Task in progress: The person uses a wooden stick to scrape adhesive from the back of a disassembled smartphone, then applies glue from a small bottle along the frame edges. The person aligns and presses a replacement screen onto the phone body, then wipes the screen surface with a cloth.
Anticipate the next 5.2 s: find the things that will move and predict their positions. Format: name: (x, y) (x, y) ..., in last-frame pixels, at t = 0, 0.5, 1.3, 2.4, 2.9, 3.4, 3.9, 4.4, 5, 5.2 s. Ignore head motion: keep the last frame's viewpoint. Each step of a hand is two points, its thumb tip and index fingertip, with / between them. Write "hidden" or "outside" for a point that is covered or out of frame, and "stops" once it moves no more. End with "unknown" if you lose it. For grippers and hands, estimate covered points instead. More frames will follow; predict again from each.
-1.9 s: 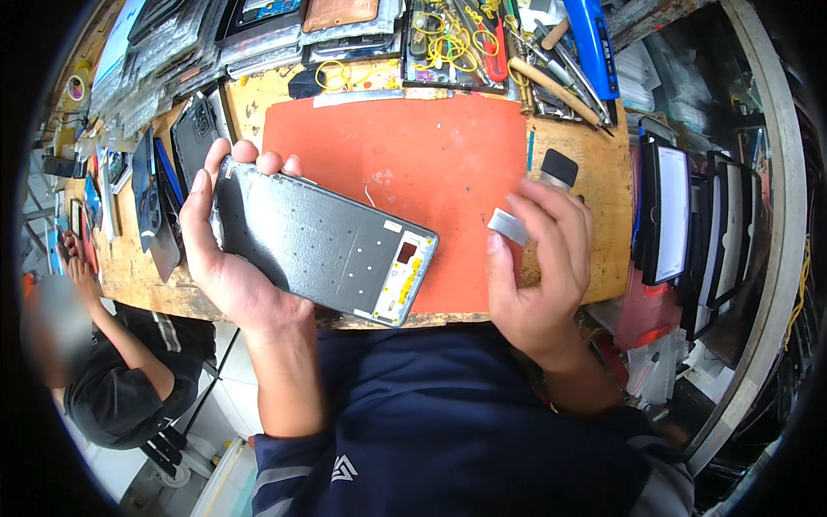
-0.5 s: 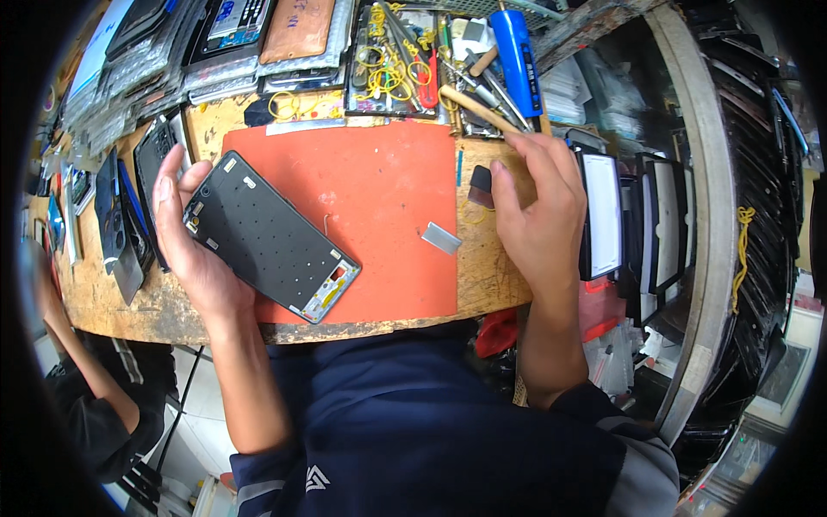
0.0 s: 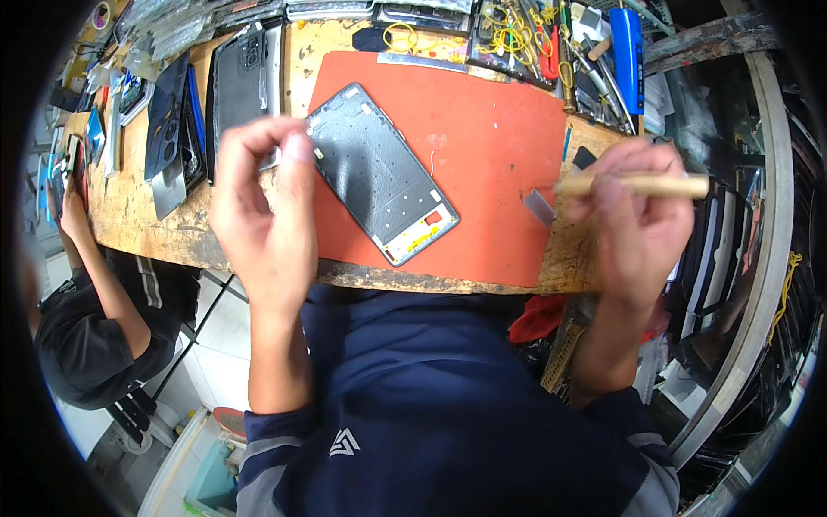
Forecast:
wooden-handled scraping tool: (627, 186) (465, 242) (465, 264) (533, 186) (504, 172) (538, 176) (509, 184) (515, 181) (504, 175) (509, 176)
left hand: (319, 145)/(315, 126) (352, 254)/(331, 214) (391, 275)/(333, 171) (394, 281)/(381, 269) (392, 276)/(377, 238) (404, 277)/(440, 246) stops
right hand: (595, 176)/(609, 167) (425, 253)/(435, 237) (429, 276)/(439, 268) (493, 197)/(505, 192) (465, 193)/(477, 189) (499, 177)/(509, 175) (466, 206)/(481, 202) (465, 202)/(484, 199) (462, 207)/(475, 198) (477, 182)/(486, 181)

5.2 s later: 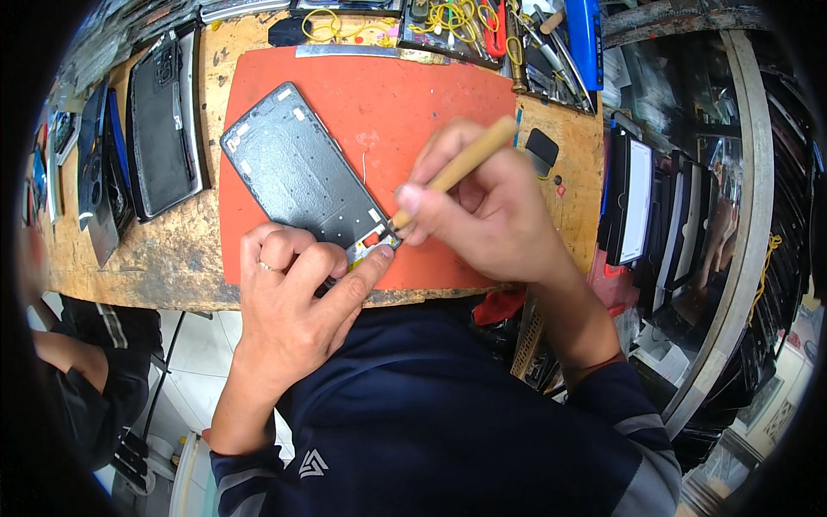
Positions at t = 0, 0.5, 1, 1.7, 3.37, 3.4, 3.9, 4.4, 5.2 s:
wooden-handled scraping tool: (452, 173) (486, 192) (466, 208) (446, 200) (484, 127) stops
left hand: (355, 285)/(380, 256) (298, 308)/(284, 298) (326, 305)/(330, 294) (326, 291)/(291, 244) (290, 308)/(281, 308) (277, 305)/(273, 299) (326, 292)/(308, 217) (336, 387)/(336, 356) (310, 288)/(314, 225)
right hand: (416, 182)/(427, 180) (454, 190)/(464, 184) (422, 223)/(441, 211) (405, 228)/(418, 220) (444, 196)/(490, 115) (415, 231)/(449, 145) (356, 310)/(368, 208) (321, 225)/(326, 120) (343, 321)/(368, 193)

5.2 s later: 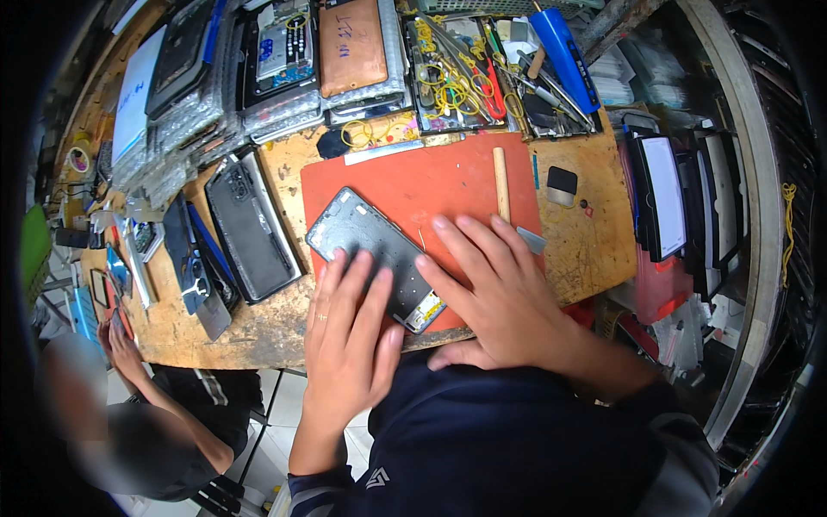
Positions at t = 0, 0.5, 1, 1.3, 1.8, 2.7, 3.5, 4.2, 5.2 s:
yellow and silver glue tube: hidden hidden hidden hidden hidden hidden outside (475, 175) (463, 157)
left hand: (398, 337)/(393, 289) (392, 322)/(374, 284) (417, 374)/(417, 363) (291, 308)/(292, 297) (456, 325)/(438, 263) (423, 333)/(416, 325) (379, 42)/(367, 23) (469, 129)/(442, 120) (456, 126)/(447, 123)
right hand: (427, 357)/(429, 257) (443, 357)/(445, 262) (415, 322)/(409, 231) (441, 370)/(449, 332) (492, 209)/(502, 174) outside outside (473, 102)/(474, 105) (476, 133)/(474, 111)

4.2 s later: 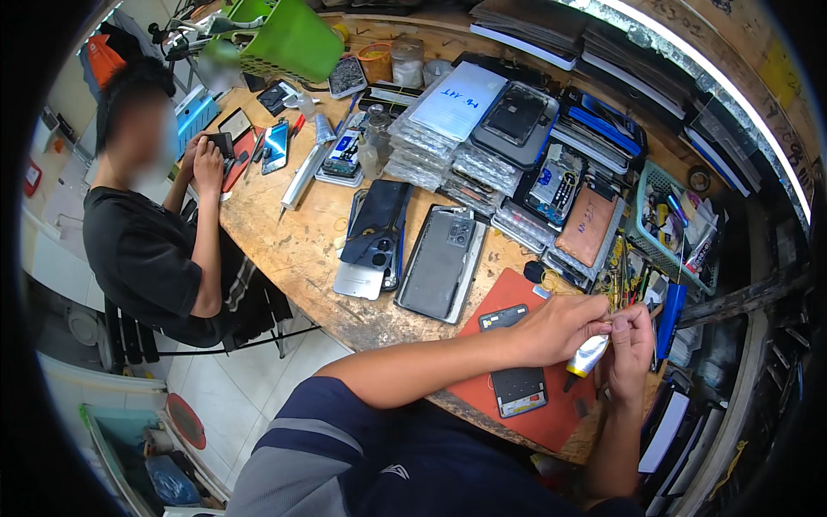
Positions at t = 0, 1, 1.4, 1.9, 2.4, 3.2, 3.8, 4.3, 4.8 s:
yellow and silver glue tube: (589, 353) (587, 338) (596, 338) (626, 326) (616, 329) (624, 314) (606, 320) (550, 338) (563, 336)
small black glue cap: (570, 383) hidden hidden hidden hidden (604, 290) (583, 297) (518, 329) (448, 323)
left hand: (607, 329)/(599, 314) (601, 321)/(595, 315) (596, 336)/(595, 321) (598, 323)/(598, 315) (604, 309)/(586, 325) outside (473, 368)/(502, 305) (519, 332)/(514, 327) (450, 325)/(449, 321)
right hand: (619, 316)/(617, 317) (602, 331)/(610, 319) (597, 341)/(590, 313) (630, 330)/(623, 322) (615, 335)/(608, 314) (618, 321)/(626, 293) (607, 322)/(597, 309) (552, 337)/(534, 328) (572, 332)/(552, 328)

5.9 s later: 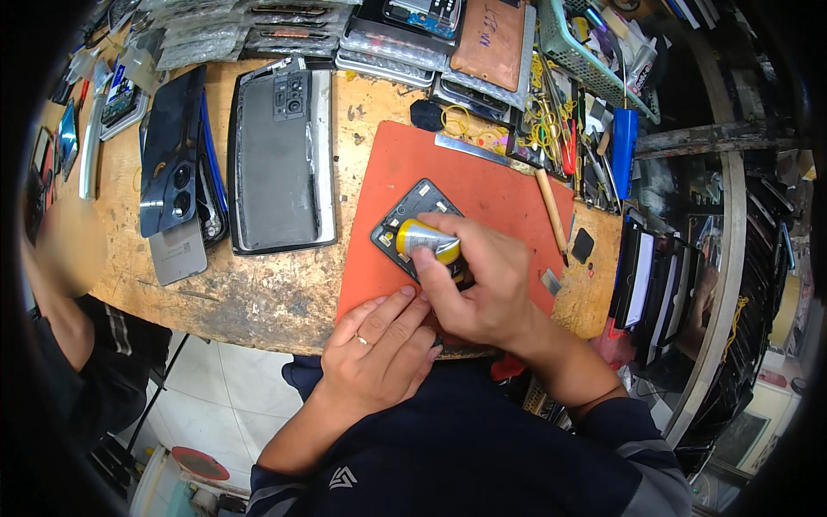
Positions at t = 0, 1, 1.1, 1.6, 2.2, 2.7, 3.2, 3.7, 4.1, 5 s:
black smartphone frame: (433, 246) (433, 246) (433, 246) (433, 246) (433, 246) (433, 246) (432, 260) stops
yellow and silver glue tube: (428, 243) (426, 243) (421, 247) (415, 252) (425, 254) (454, 285) (474, 310) (498, 330) (509, 343) (516, 329)
small black glue cap: hidden hidden hidden hidden hidden (321, 385) (425, 305) (418, 294) stops
left hand: (431, 343)/(426, 325) (430, 343)/(425, 325) (430, 343)/(427, 324) (428, 343)/(426, 324) (427, 337)/(421, 323) (332, 391)/(330, 363) (422, 304)/(421, 291) (417, 295)/(419, 277) stops
right hand: (417, 253)/(429, 219) (417, 253)/(428, 220) (417, 257)/(423, 224) (408, 265)/(418, 228) (421, 261)/(421, 238) (451, 294)/(451, 275) (473, 323)/(476, 304) (495, 339)/(498, 323) (511, 353)/(508, 333) (511, 337)/(507, 321)

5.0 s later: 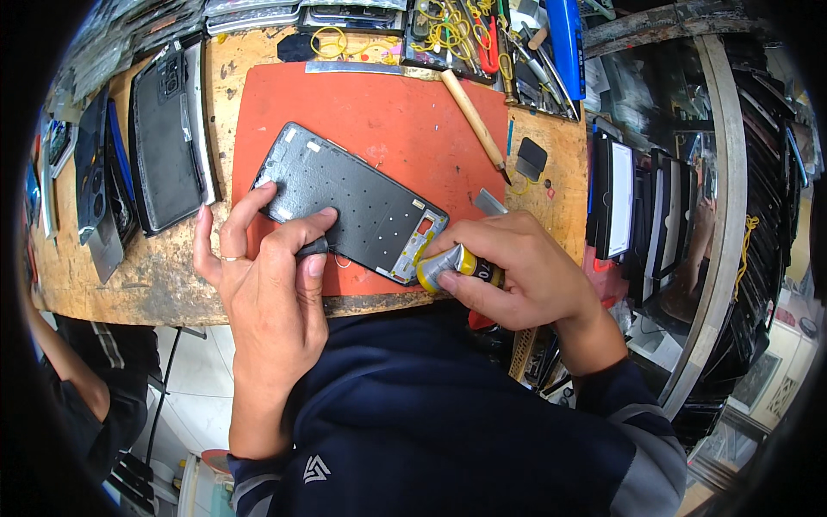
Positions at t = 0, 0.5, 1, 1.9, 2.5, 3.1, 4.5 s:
yellow and silver glue tube: (451, 269) (450, 273) (451, 271) (479, 217) (371, 156) (336, 145) (349, 153)
small black glue cap: (314, 246) (314, 245) (314, 246) (315, 251) (348, 266) (359, 271) hidden
left hand: (314, 246)/(312, 221) (314, 246)/(312, 221) (313, 246)/(315, 225) (314, 251)/(314, 222) (346, 270)/(333, 260) (351, 281)/(342, 271) (347, 282)/(336, 268)
right hand: (446, 279)/(439, 260) (450, 283)/(443, 264) (452, 280)/(441, 260) (494, 230)/(479, 203) (379, 177)/(362, 123) (337, 169)/(328, 111) (364, 181)/(341, 124)

